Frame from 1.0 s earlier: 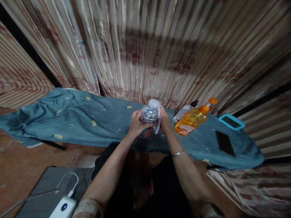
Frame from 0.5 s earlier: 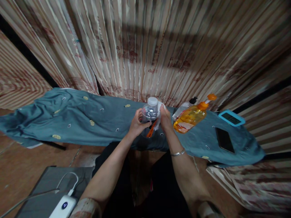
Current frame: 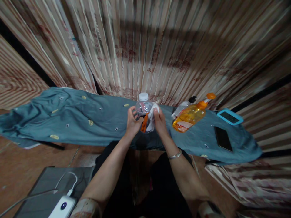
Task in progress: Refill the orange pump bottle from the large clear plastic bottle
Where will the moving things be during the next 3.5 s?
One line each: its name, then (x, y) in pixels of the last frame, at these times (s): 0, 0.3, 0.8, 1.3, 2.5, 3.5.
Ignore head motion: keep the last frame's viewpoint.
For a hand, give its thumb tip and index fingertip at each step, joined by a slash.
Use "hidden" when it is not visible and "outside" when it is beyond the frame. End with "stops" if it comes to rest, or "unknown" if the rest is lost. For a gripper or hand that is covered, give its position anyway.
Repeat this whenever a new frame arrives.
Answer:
large clear plastic bottle: (144, 113) (143, 115) (147, 118) (147, 117) (137, 117) (142, 112)
white wiping cloth: (152, 117) (152, 114) (158, 118) (156, 114) (145, 125) (151, 116)
left hand: (145, 117)/(136, 107) (150, 120)/(140, 107) (148, 119)/(139, 106) (153, 121)/(143, 107) (143, 115)/(133, 106) (147, 118)/(135, 104)
right hand: (153, 107)/(151, 105) (152, 107)/(150, 104) (153, 103)/(150, 105) (155, 103)/(151, 102) (141, 112)/(140, 113) (152, 107)/(149, 104)

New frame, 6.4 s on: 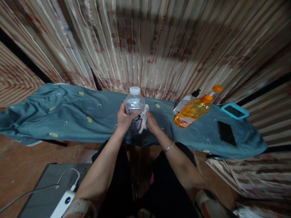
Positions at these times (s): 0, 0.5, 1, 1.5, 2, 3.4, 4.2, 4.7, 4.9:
large clear plastic bottle: (135, 111) (126, 109) (116, 102) (113, 101) (113, 104) (111, 101) (112, 100) (113, 103) (113, 104)
white wiping cloth: (144, 119) (138, 133) (162, 112) (128, 114) (159, 106) (157, 117) (163, 129) (140, 131) (146, 128)
left hand: (141, 111)/(131, 103) (126, 103)/(121, 101) (124, 104)/(108, 94) (121, 105)/(105, 95) (122, 107)/(107, 98) (120, 105)/(106, 97) (122, 104)/(104, 94) unknown
right hand: (140, 107)/(138, 108) (135, 115)/(132, 117) (156, 107)/(158, 105) (125, 118)/(126, 113) (154, 109)/(157, 105) (151, 122)/(152, 116) (154, 138)/(154, 130) (137, 135)/(138, 128) (141, 132)/(142, 124)

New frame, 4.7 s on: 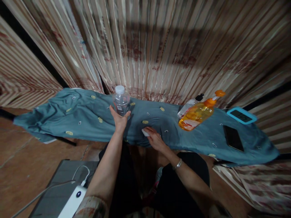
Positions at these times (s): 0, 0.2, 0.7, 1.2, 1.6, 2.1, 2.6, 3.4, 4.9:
white wiping cloth: (145, 132) (151, 129) (155, 136) (160, 129) (165, 132) stops
black smartphone: (233, 138) (233, 138) (233, 138) (233, 138) (233, 138) (232, 135) (228, 156) (145, 184) (153, 188)
right hand: (143, 135)/(144, 129) (147, 133)/(148, 126) (154, 140)/(154, 132) (159, 138)/(161, 128) (196, 139)/(202, 133) (225, 139)/(235, 140) (225, 158)/(225, 159) (154, 213)/(163, 179) (151, 212)/(148, 208)

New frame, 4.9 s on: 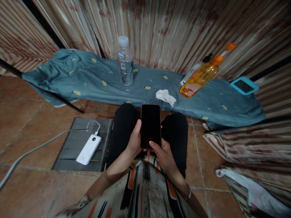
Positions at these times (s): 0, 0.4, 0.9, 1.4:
right hand: (149, 141)/(146, 141) (149, 141)/(145, 140) (165, 134)/(159, 134) (159, 134)/(155, 138)

